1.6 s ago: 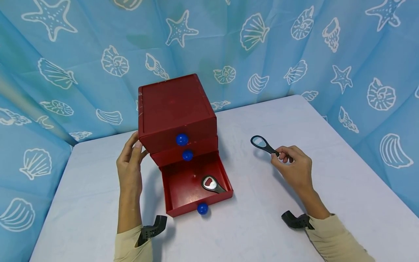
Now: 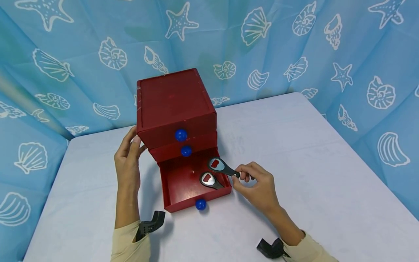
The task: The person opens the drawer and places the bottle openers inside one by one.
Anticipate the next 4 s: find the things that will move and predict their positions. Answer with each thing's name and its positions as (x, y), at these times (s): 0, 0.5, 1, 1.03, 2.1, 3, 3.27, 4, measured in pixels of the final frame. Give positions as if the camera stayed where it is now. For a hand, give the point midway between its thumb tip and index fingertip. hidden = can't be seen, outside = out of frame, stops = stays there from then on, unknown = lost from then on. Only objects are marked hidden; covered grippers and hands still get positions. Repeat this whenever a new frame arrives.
black bottle opener with metal head: (224, 168) (210, 183) (203, 183) (203, 183) (203, 183) hidden hidden hidden
red plastic drawer with blue knob: (194, 185) (194, 185) (194, 185) (194, 185) (192, 179) (190, 170) (189, 168) (188, 163)
right hand: (237, 174) (230, 177) (213, 204) (212, 205) (203, 194) (200, 180) (199, 177) (197, 168)

